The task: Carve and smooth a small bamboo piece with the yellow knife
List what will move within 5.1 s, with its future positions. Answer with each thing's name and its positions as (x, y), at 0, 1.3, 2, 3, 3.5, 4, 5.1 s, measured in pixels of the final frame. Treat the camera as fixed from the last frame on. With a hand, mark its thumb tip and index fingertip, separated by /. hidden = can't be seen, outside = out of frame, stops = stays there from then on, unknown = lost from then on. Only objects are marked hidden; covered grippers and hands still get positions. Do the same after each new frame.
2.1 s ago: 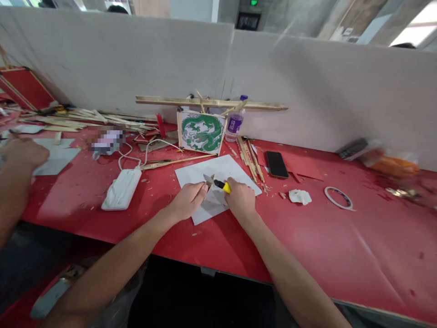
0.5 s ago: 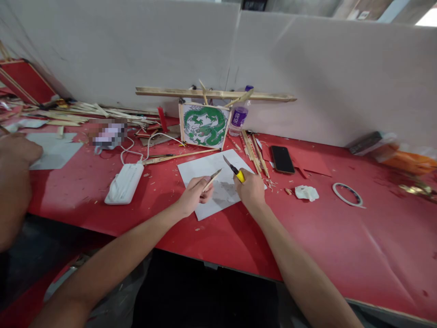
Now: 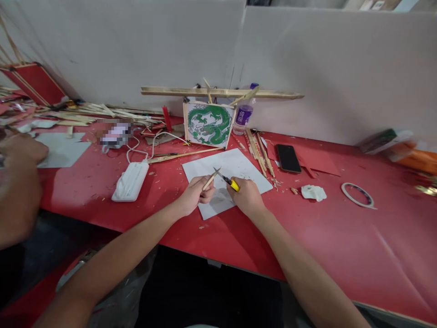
yellow and black utility knife: (233, 184) (232, 183) (246, 170) (240, 177) (233, 182) stops
small pointed bamboo piece: (210, 180) (214, 179) (231, 199) (214, 177) (212, 179) (213, 185) (217, 188)
left hand: (213, 174)/(206, 189) (215, 181)/(210, 191) (227, 195)/(218, 206) (214, 176)/(212, 178) (214, 180)/(211, 179) (216, 184)/(209, 190) (217, 189)/(211, 194)
right hand: (229, 185)/(230, 189) (232, 186)/(231, 185) (244, 173)/(245, 173) (235, 177)/(237, 184) (229, 185)/(231, 188) (228, 187)/(228, 188) (227, 187)/(223, 174)

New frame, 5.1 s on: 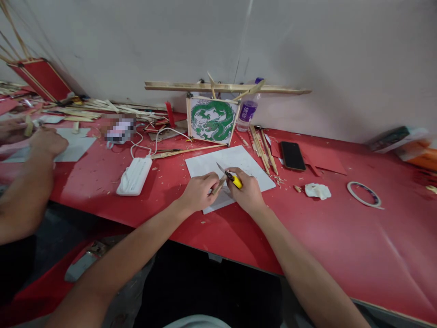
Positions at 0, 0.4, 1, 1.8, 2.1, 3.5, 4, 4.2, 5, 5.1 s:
yellow and black utility knife: (236, 180) (247, 183) (250, 183) (233, 182) (229, 183) (223, 200) (219, 199) (222, 201) (253, 212) (252, 219)
small pointed bamboo piece: (220, 184) (222, 184) (218, 183) (210, 179) (211, 180) (198, 195) stops
left hand: (220, 185)/(213, 190) (219, 184)/(213, 189) (225, 184)/(218, 193) (215, 176)/(214, 181) (211, 181)/(209, 183) (198, 197)/(193, 201) (198, 198)/(195, 202) (198, 199)/(197, 201) (199, 197)/(198, 199) (200, 198)/(197, 204)
right hand: (230, 183)/(226, 170) (235, 177)/(231, 171) (235, 175)/(234, 178) (231, 184)/(232, 185) (232, 184)/(232, 183) (216, 197)/(227, 211) (212, 196)/(226, 211) (213, 197)/(227, 206) (237, 211)/(248, 219) (238, 220)/(249, 226)

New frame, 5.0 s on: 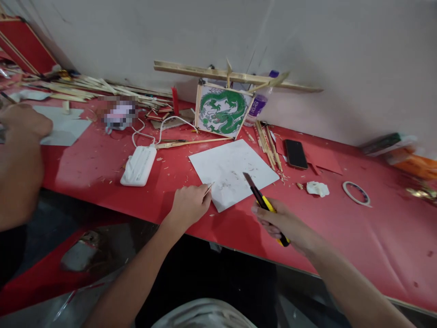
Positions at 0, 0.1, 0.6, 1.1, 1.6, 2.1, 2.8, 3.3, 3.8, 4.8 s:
yellow and black utility knife: (266, 207) (263, 213) (246, 238) (243, 262) (238, 258) (238, 254) (244, 262) (239, 257) (242, 250) (243, 251)
small pointed bamboo piece: (208, 190) (208, 190) (213, 230) (219, 234) (217, 233) (216, 233) (221, 236) (219, 234) (219, 238) (219, 242)
left hand: (208, 190)/(205, 192) (209, 191)/(205, 196) (210, 229)/(207, 236) (209, 234)/(207, 240) (209, 234)/(204, 241) (212, 233)/(205, 238) (214, 237)/(206, 242) (214, 235)/(205, 242) (217, 236)/(207, 241) (220, 241)/(208, 248)
right hand: (250, 205)/(259, 213) (250, 214)/(258, 220) (244, 237)/(246, 250) (242, 261)/(238, 266) (237, 260)/(239, 266) (239, 256)/(243, 264) (242, 262)/(243, 272) (239, 259)/(239, 271) (244, 252)/(247, 260) (243, 254)/(245, 266)

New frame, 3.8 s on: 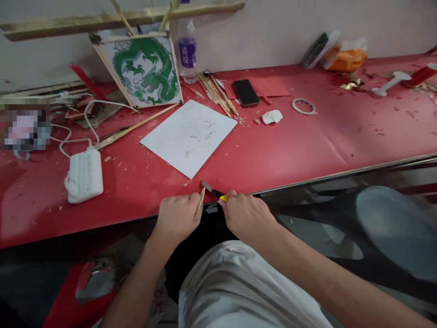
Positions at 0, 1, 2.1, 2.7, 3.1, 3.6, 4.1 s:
yellow and black utility knife: (223, 198) (224, 198) (228, 203) (229, 203) (226, 197) (226, 197) (240, 193)
left hand: (197, 199)/(192, 208) (201, 201)/(194, 212) (203, 199)/(196, 211) (202, 200)/(197, 210) (203, 201)/(197, 211) (203, 201)/(197, 212) (200, 202)/(193, 223)
right hand: (224, 198)/(231, 203) (224, 201)/(231, 209) (227, 203)/(234, 213) (228, 204)/(233, 216) (227, 198)/(234, 207) (228, 198)/(235, 204) (234, 193)/(245, 209)

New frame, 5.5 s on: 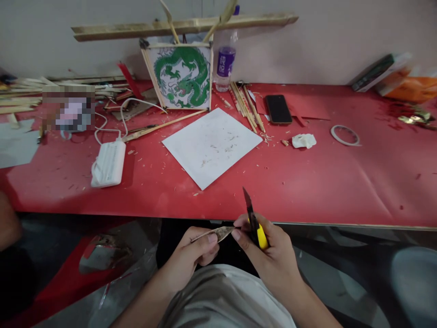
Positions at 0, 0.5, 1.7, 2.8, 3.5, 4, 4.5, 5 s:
yellow and black utility knife: (259, 233) (258, 226) (238, 229) (238, 232) (233, 227) (242, 225) (264, 230) (272, 237)
small pointed bamboo piece: (216, 234) (212, 233) (207, 216) (210, 219) (205, 222) (208, 218) (225, 238) (235, 247)
left hand: (217, 233)/(200, 253) (218, 252)/(213, 223) (205, 223)/(210, 213) (209, 225)/(212, 217) (208, 223)/(211, 217) (208, 223)/(210, 218) (222, 250)/(228, 234) (228, 261)/(238, 245)
right hand: (235, 227)/(235, 225) (234, 223)/(237, 231) (235, 230)/(241, 241) (233, 231)/(241, 250) (231, 228)/(239, 235) (241, 226)/(246, 233) (249, 224)/(245, 225) (248, 236)/(247, 235)

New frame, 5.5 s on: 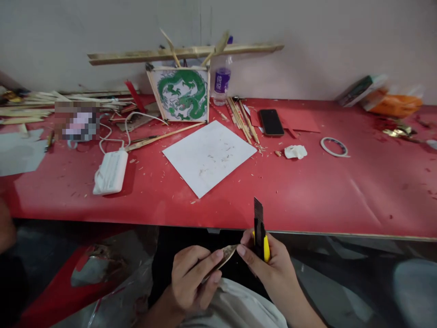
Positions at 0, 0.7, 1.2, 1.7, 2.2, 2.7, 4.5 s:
yellow and black utility knife: (262, 246) (303, 178) hidden hidden hidden hidden (300, 172)
small pointed bamboo piece: (223, 258) (194, 249) (187, 232) (181, 234) (180, 231) (188, 230) (181, 228)
white sheet of paper: (208, 156) (208, 156) (210, 157) (212, 159) (207, 147) (202, 123) (204, 106)
left hand: (215, 269)/(223, 253) (183, 258)/(190, 238) (176, 240)/(183, 228) (170, 241)/(178, 230) (170, 238)/(176, 226) (177, 236)/(184, 225) (171, 233)/(179, 224)
right hand: (239, 243)/(243, 244) (300, 181)/(301, 174) (235, 137)/(236, 130) (223, 133)/(226, 128) (226, 127)/(227, 124) (238, 115)/(240, 108) (237, 118)/(242, 106)

